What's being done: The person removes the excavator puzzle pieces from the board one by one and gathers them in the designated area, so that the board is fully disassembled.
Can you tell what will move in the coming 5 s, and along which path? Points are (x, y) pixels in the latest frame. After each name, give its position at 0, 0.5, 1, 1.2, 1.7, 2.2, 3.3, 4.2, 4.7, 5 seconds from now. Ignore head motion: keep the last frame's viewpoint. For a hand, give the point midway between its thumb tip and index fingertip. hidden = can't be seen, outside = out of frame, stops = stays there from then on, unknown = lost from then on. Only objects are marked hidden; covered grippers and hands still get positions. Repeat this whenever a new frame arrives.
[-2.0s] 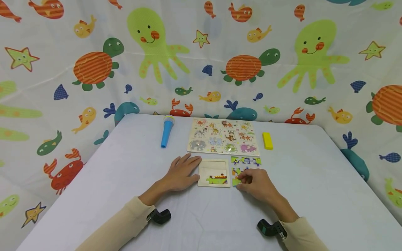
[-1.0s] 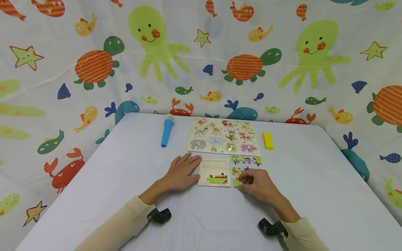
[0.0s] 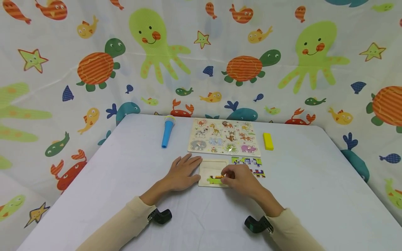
green jigsaw edge piece: (213, 181) (213, 181) (213, 181) (213, 181) (213, 181) (213, 181) (219, 179) (240, 178) (249, 183) (251, 184)
right hand: (218, 180) (213, 182) (213, 182) (213, 182) (212, 183) (214, 180) (220, 176) (240, 175) (249, 180) (250, 181)

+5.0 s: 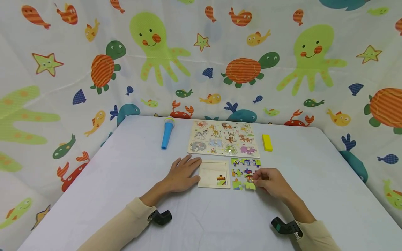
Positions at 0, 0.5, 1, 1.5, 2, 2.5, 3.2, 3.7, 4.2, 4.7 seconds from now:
right hand: (250, 182) (249, 183) (250, 184) (248, 188) (249, 188) (248, 188) (245, 178) (236, 174) (221, 176) (217, 183)

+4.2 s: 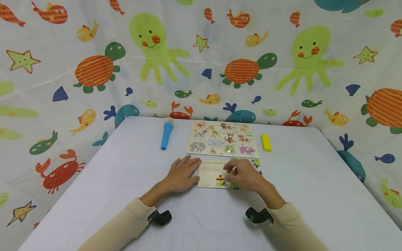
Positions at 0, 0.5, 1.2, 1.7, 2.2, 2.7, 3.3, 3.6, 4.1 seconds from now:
green and red jigsaw corner piece: (220, 181) (220, 180) (220, 181) (220, 180) (220, 180) (229, 175) (244, 171) (253, 174) (259, 180)
right hand: (221, 176) (216, 183) (216, 184) (216, 183) (216, 180) (224, 171) (240, 168) (248, 170) (258, 177)

